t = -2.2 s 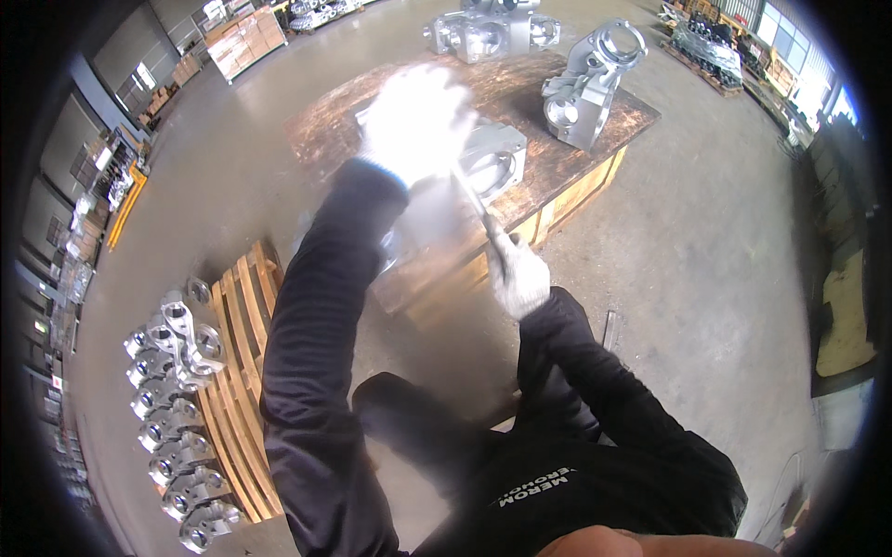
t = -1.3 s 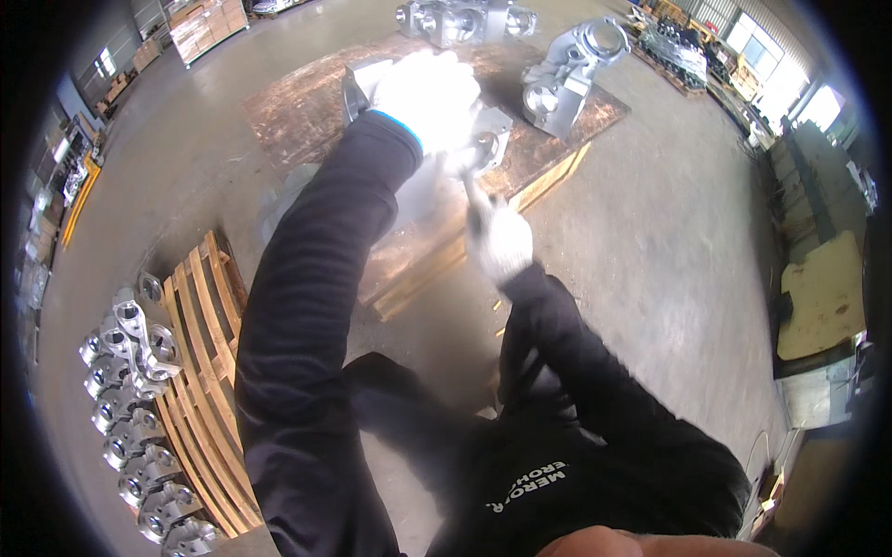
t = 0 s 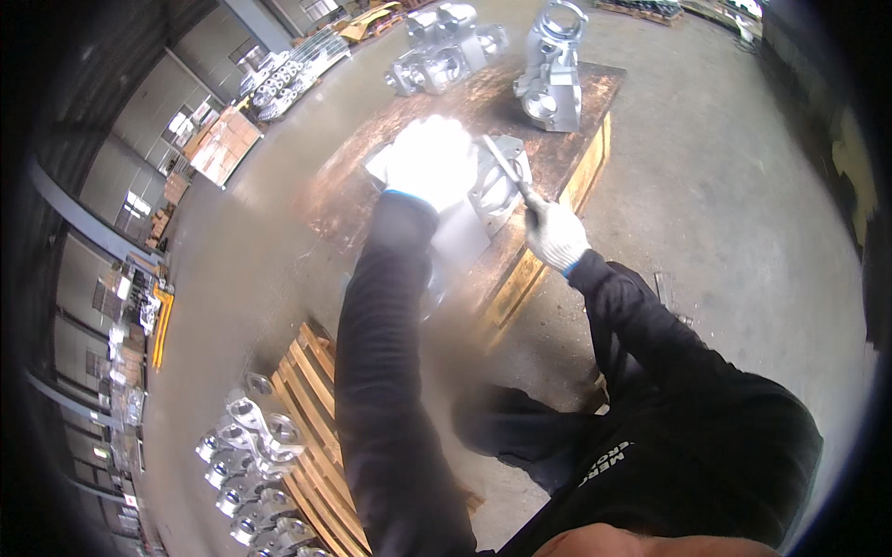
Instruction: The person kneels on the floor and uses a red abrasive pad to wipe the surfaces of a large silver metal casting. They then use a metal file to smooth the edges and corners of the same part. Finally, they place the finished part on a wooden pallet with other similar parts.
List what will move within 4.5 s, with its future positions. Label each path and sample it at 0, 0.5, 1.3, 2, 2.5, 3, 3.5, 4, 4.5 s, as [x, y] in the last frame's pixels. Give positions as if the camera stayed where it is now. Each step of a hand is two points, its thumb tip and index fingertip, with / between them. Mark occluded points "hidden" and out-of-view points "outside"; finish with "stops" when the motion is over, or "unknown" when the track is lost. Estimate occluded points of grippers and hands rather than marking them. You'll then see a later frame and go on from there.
metal hand file: [514, 177] [521, 153] [534, 163] [534, 159] [510, 146] [515, 153] [495, 147] [508, 151] [495, 151]
left hand: [468, 151]/[453, 151] [467, 160]/[455, 163] [367, 151]/[352, 160] [369, 164]/[359, 171] [368, 171]/[369, 166] stops
right hand: [520, 194]/[510, 167] [535, 194]/[528, 161] [551, 187]/[535, 162] [560, 165]/[538, 151] [549, 163]/[529, 151] [536, 164]/[518, 154] [532, 164]/[514, 152] [530, 167]/[515, 156] [525, 165]/[507, 153]

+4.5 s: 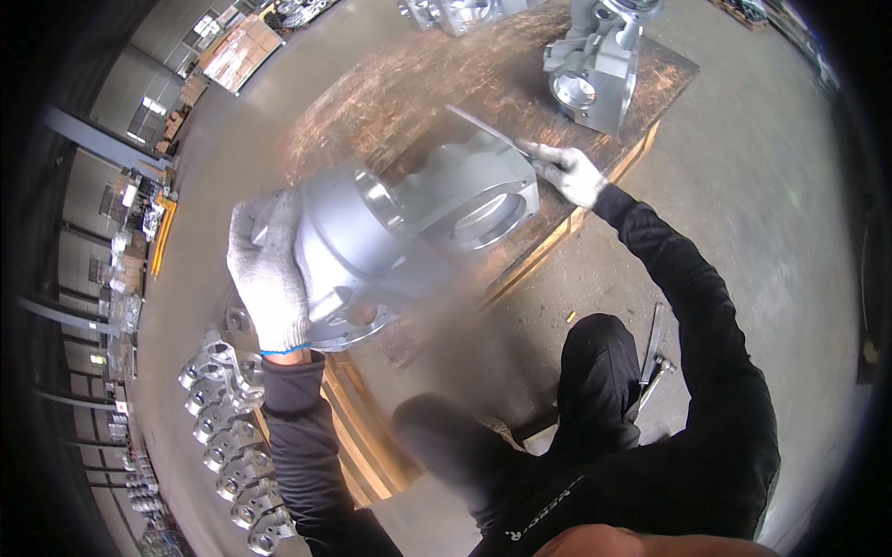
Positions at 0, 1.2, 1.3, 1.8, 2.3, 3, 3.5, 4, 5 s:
large silver metal casting: [397, 244] [401, 292] [404, 292] [397, 281] [410, 296] [388, 264] [391, 237] [383, 247] [389, 253]
metal hand file: [499, 136] [492, 157] [496, 166] [429, 188] [430, 198] [453, 185] [409, 229] [382, 255] [412, 183]
left hand: [287, 202]/[282, 197] [385, 335]/[348, 316] [388, 333]/[351, 314] [360, 309]/[330, 289] [398, 356]/[362, 340] [300, 214]/[285, 210] [280, 183]/[274, 182] [285, 191]/[284, 189] [299, 198]/[284, 181]
right hand: [534, 164]/[514, 142] [522, 187]/[518, 180] [518, 191]/[508, 177] [483, 188]/[501, 192] [452, 214]/[472, 210] [500, 228]/[480, 203] [414, 313]/[416, 267] [422, 261]/[419, 258] [442, 187]/[427, 188]

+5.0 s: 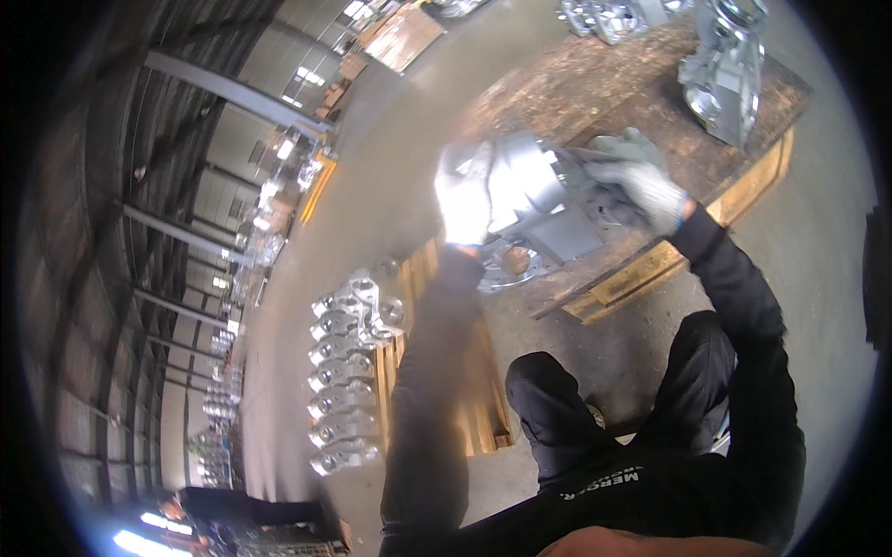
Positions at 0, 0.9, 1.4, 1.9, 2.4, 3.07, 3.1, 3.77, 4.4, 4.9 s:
metal hand file: [574, 155] [568, 146] [565, 140] [544, 139] [558, 173] [568, 180] [568, 179] [580, 202] [584, 177] [554, 136]
left hand: [490, 152]/[477, 139] [499, 136]/[488, 134] [460, 137]/[464, 132] [461, 135]/[479, 138] [463, 132]/[470, 131] [538, 146]/[517, 130] [541, 144]/[519, 130] [527, 106]/[520, 84] [499, 106]/[489, 88] [488, 100]/[474, 79]
right hand: [595, 161]/[585, 161] [603, 142]/[583, 127] [603, 164]/[575, 136] [609, 200]/[578, 165] [590, 228]/[574, 186] [566, 239]/[574, 200] [567, 238]/[576, 200] [588, 220]/[579, 220] [588, 186]/[575, 182] [578, 166]/[559, 148]

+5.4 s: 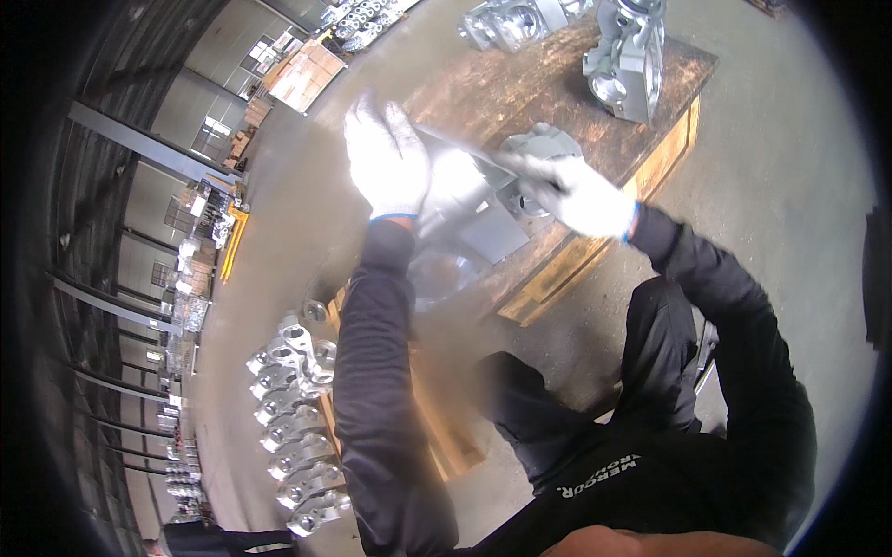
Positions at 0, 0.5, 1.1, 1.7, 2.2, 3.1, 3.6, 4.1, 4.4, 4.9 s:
large silver metal casting: [467, 209] [472, 213] [477, 198] [466, 218] [489, 250] [500, 266] [502, 257] [497, 262] [494, 260] [490, 258]
metal hand file: [481, 155] [468, 152] [483, 171] [522, 108] [474, 233] [484, 330] [503, 321] [504, 339] [505, 334] [507, 304]
left hand: [397, 107]/[376, 90] [410, 108]/[382, 91] [471, 136]/[439, 135] [382, 173]/[376, 175] [517, 322]/[522, 301] [551, 363]/[549, 346] [559, 346]/[543, 323] [547, 348]/[544, 329] [550, 340]/[532, 323] [541, 336]/[524, 311]
right hand: [518, 184]/[484, 150] [513, 226]/[495, 185] [499, 240]/[499, 202] [535, 167]/[530, 139] [512, 198]/[491, 190] [549, 273]/[540, 268] [563, 286]/[555, 281] [566, 314]/[558, 298] [552, 309]/[537, 288] [540, 265]/[547, 244]

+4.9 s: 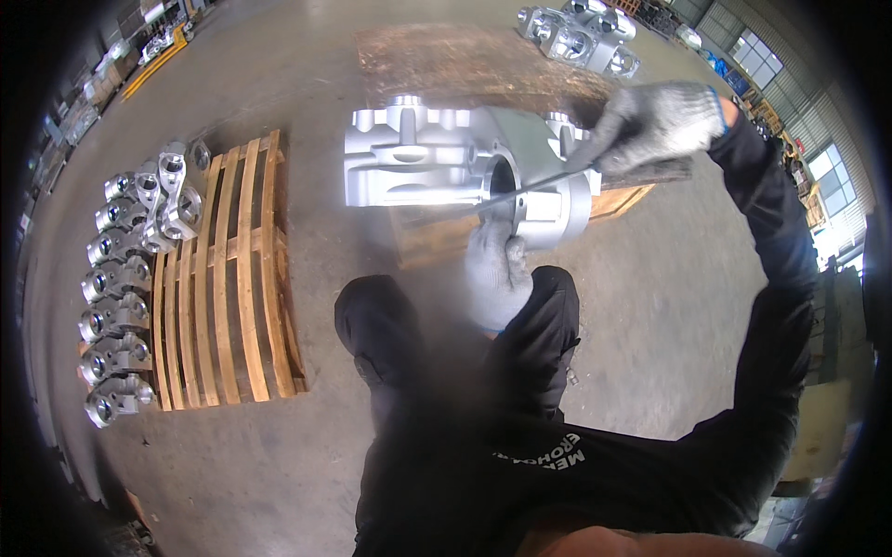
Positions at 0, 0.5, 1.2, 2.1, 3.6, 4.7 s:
large silver metal casting: [471, 164] [469, 157] [473, 151] [481, 128] [471, 137] [484, 114]
metal hand file: [519, 191] [508, 172] [517, 136] [509, 75] [484, 47] [534, 71]
left hand: [516, 243]/[505, 215] [518, 221]/[509, 193] [509, 192]/[513, 182] [500, 109]/[505, 112] [364, 162]/[360, 142] [510, 45]/[489, 29]
right hand: [590, 169]/[583, 165] [596, 146]/[564, 131] [584, 149]/[568, 133] [568, 94]/[549, 78] [550, 61]/[532, 52] [591, 98]/[557, 73]

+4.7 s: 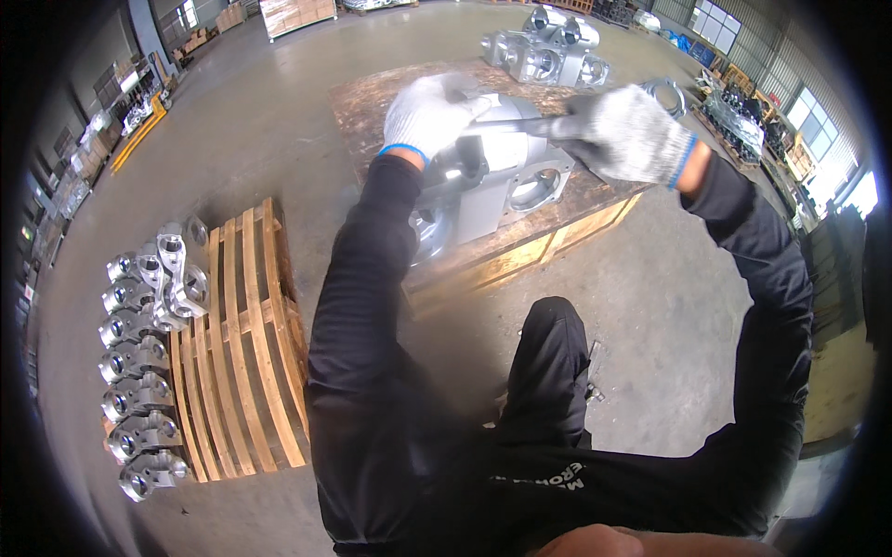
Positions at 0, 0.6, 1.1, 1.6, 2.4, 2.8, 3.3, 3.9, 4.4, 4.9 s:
metal hand file: [513, 125] [482, 100] [486, 103] [461, 118] [508, 148] [483, 162] [521, 136] [477, 101] [473, 120] [525, 159]
left hand: [484, 100]/[460, 84] [374, 138]/[363, 136] [388, 194]/[380, 194] [389, 192]/[378, 192] [478, 100]/[462, 92] [468, 98]/[461, 90] [378, 141]/[373, 132] [412, 205]/[384, 184] [408, 217]/[384, 186] [404, 224]/[396, 193]
right hand: [573, 142]/[536, 124] [544, 116]/[533, 110] [532, 108]/[500, 102] [526, 111]/[506, 101] [556, 160]/[541, 151] [559, 172]/[532, 162] [575, 154]/[547, 137] [542, 105]/[521, 99] [541, 124]/[541, 117] [578, 163]/[549, 150]

